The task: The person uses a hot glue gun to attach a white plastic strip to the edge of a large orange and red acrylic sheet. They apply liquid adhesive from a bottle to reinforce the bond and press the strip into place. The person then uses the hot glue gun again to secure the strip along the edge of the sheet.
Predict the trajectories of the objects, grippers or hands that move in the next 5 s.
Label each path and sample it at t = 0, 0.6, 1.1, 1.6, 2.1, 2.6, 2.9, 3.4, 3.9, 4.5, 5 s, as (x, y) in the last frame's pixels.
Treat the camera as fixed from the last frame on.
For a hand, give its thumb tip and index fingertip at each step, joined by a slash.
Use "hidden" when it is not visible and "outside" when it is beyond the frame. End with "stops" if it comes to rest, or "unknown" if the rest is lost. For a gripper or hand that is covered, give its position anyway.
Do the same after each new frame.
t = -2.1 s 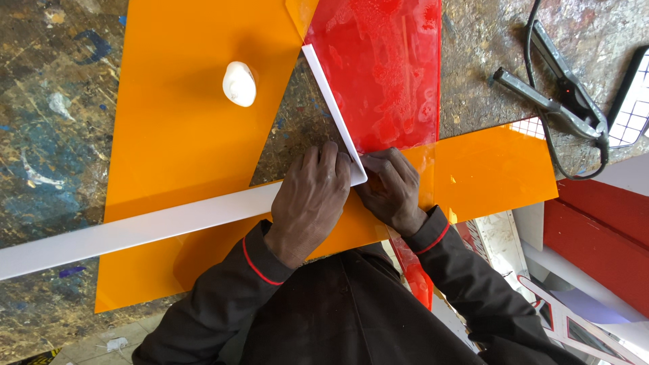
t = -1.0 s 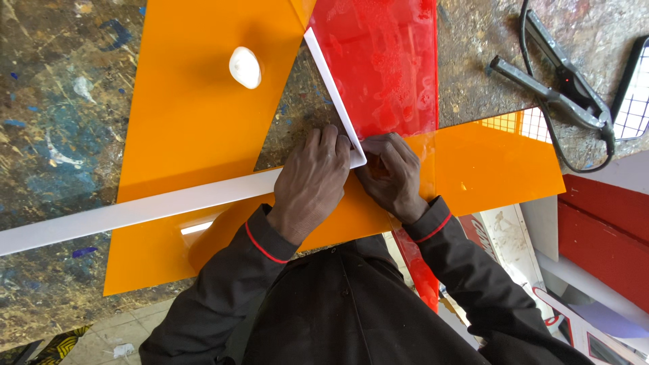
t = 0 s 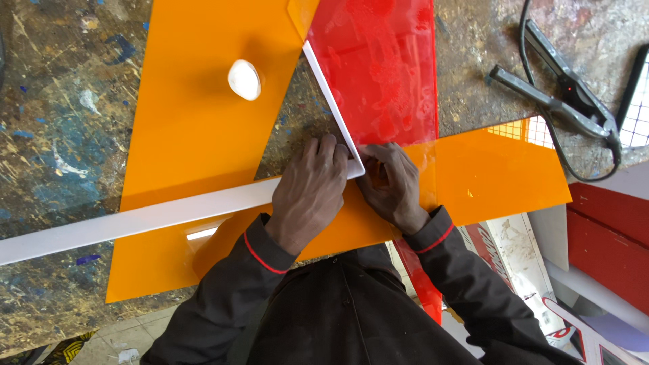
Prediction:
long bent white plastic strip: (193, 208) (192, 209) (187, 209) (190, 208) (187, 207) (190, 209) (195, 219) (123, 220) (190, 212) (235, 206) (243, 203)
white squeeze glue bottle with pointed nozzle: (243, 80) (243, 80) (243, 80) (243, 80) (243, 80) (243, 80) (243, 80) (240, 87) (437, 152) (426, 185) (422, 185)
left hand: (336, 174)/(335, 153) (333, 174)/(335, 153) (326, 182)/(333, 159) (332, 174)/(335, 151) (335, 173)/(341, 157) (322, 175)/(333, 157) (332, 177)/(345, 153) (324, 164)/(341, 145) (329, 170)/(339, 157) (331, 173)/(338, 172) (335, 168)/(342, 172)
right hand: (356, 162)/(362, 148) (356, 162)/(360, 158) (351, 166)/(356, 147) (358, 154)/(363, 157) (349, 162)/(363, 153) (386, 170)/(382, 147) (475, 95)/(477, 75) (252, 108)/(225, 77) (411, 168)/(440, 132) (408, 187)/(424, 169) (405, 183)/(419, 173)

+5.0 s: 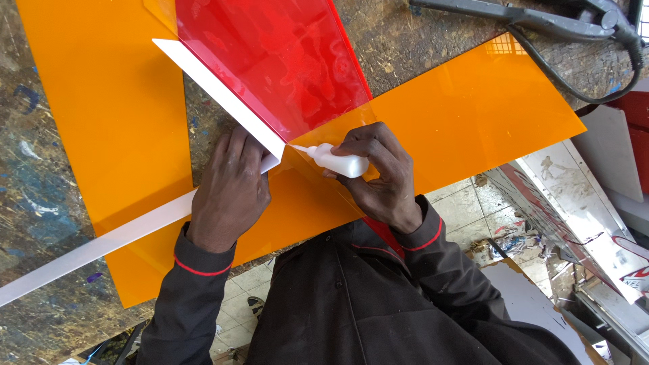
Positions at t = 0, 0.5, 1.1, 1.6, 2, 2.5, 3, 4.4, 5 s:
long bent white plastic strip: (150, 221) (148, 221) (145, 221) (143, 219) (144, 219) (134, 226) (136, 226) (136, 229) (134, 232)
white squeeze glue bottle with pointed nozzle: (341, 161) (340, 163) (340, 166) (329, 156) (321, 147) (310, 136) (283, 103) hidden outside
left hand: (256, 160)/(264, 162) (254, 158)/(265, 160) (255, 160)/(265, 158) (253, 161)/(264, 160) (255, 159)/(265, 159) (264, 167)/(270, 154) (266, 171)/(266, 146) (253, 164)/(260, 154) (261, 154)/(256, 159)
right hand: (325, 162)/(333, 149) (326, 164)/(336, 150) (326, 166)/(335, 154) (314, 157)/(326, 142) (303, 150)/(317, 134) (292, 143)/(311, 123) (264, 113)/(285, 85) outside outside

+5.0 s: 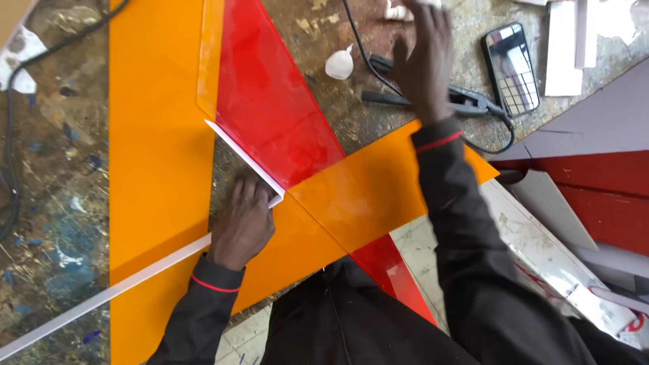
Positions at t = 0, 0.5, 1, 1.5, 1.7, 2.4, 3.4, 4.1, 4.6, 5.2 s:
long bent white plastic strip: (162, 265) (152, 269) (153, 268) (154, 266) (152, 270) (148, 271) (154, 266) (152, 260) (152, 261) (147, 264)
small white spray bottle with long spout: (402, 12) (351, 156) (314, 207) (309, 188) (308, 176) (309, 120) (357, 109) stops
left hand: (269, 202)/(265, 206) (269, 207)/(273, 193) (270, 203)/(268, 197) (273, 200)/(268, 195) (272, 201)/(267, 195) (274, 199)/(273, 191) (253, 211)/(251, 206) (232, 222)/(238, 215) (239, 227)/(241, 216) (220, 234)/(223, 228)
right hand: (402, 39)/(402, 5) (350, 167)/(343, 169) (301, 203)/(320, 213) (302, 187)/(320, 206) (302, 177)/(319, 195) (300, 126)/(310, 128) (271, 190)/(281, 184) (275, 192)/(285, 189) stops

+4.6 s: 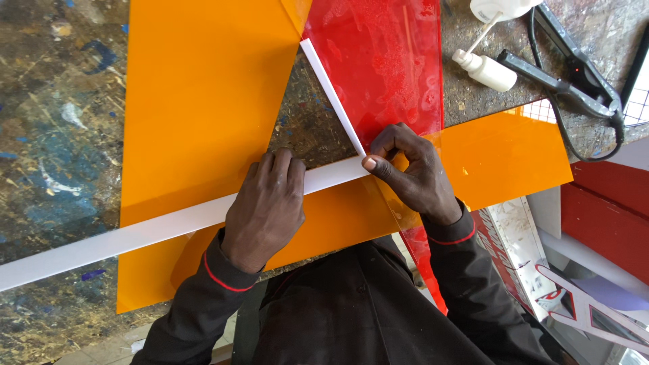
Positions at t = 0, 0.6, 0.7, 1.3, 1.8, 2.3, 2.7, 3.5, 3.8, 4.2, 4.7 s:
long bent white plastic strip: (190, 218) (186, 224) (189, 225) (192, 219) (181, 223) (183, 215) (185, 217) (184, 210) (174, 204) (172, 205) (162, 207)
white squeeze glue bottle with pointed nozzle: (501, 7) (501, 7) (501, 7) (501, 7) (501, 7) (501, 7) (501, 7) (501, 7) outside (557, 51) (406, 159)
left hand: (291, 186)/(294, 171) (271, 193)/(275, 185) (274, 191)/(278, 184) (276, 186)/(278, 185) (271, 190)/(277, 188) (272, 185)/(276, 181) (274, 181)/(276, 181) (280, 178)/(276, 171) (279, 168)/(275, 158) (277, 169)/(274, 157) (273, 171)/(269, 156)
right hand: (364, 160)/(372, 160) (367, 161)/(372, 161) (366, 162)/(373, 161) (368, 159)/(370, 155) (402, 144)/(372, 147) (392, 157)/(378, 156) (396, 153)/(386, 158) (530, 51)/(558, 5) outside (563, 50)/(589, 13) (393, 171)/(404, 142)

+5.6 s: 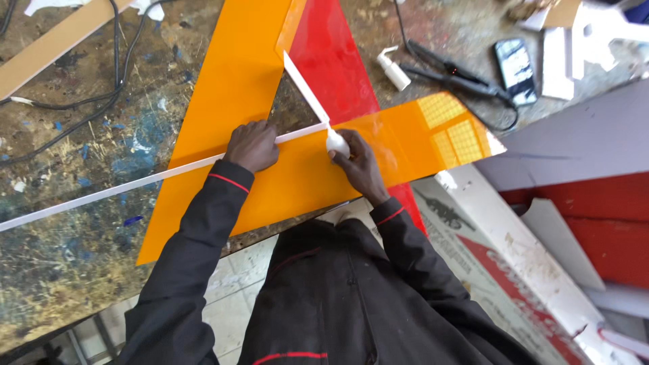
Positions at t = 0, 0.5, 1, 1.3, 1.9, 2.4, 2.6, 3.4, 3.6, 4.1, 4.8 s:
white squeeze glue bottle with pointed nozzle: (338, 145) (339, 154) (342, 160) (337, 156) (310, 148) (309, 150) (306, 152) (315, 153) (320, 152) (325, 152) (334, 149)
right hand: (329, 151)/(335, 134) (331, 159)/(341, 144) (333, 165)/(344, 153) (329, 160)/(338, 149) (302, 149)/(308, 138) (301, 151)/(305, 140) (298, 154)/(302, 143) (306, 154)/(314, 144) (311, 151)/(319, 142) (316, 152)/(327, 146) (325, 150)/(337, 143)

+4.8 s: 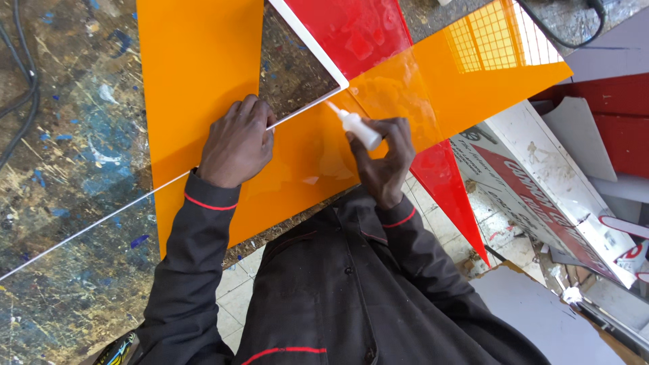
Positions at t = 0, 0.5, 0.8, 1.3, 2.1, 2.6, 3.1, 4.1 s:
long bent white plastic strip: (187, 172) (186, 174) (189, 173) (192, 167) (193, 164) (194, 161) (193, 169) (186, 170)
white squeeze glue bottle with pointed nozzle: (361, 130) (397, 123) (390, 86) outside outside outside stops
small white spray bottle with long spout: outside outside outside outside outside outside outside (401, 137)
left hand: (268, 131)/(268, 130) (262, 135)/(261, 132) (256, 141)/(258, 135) (254, 136)/(257, 138) (251, 134)/(259, 138) (255, 131)/(261, 129) (260, 136)/(260, 133) (265, 130)/(259, 131)
right hand: (348, 131)/(364, 121) (389, 123)/(404, 117) (376, 91)/(399, 74) outside outside (370, 28)/outside outside (390, 134)/(394, 146)

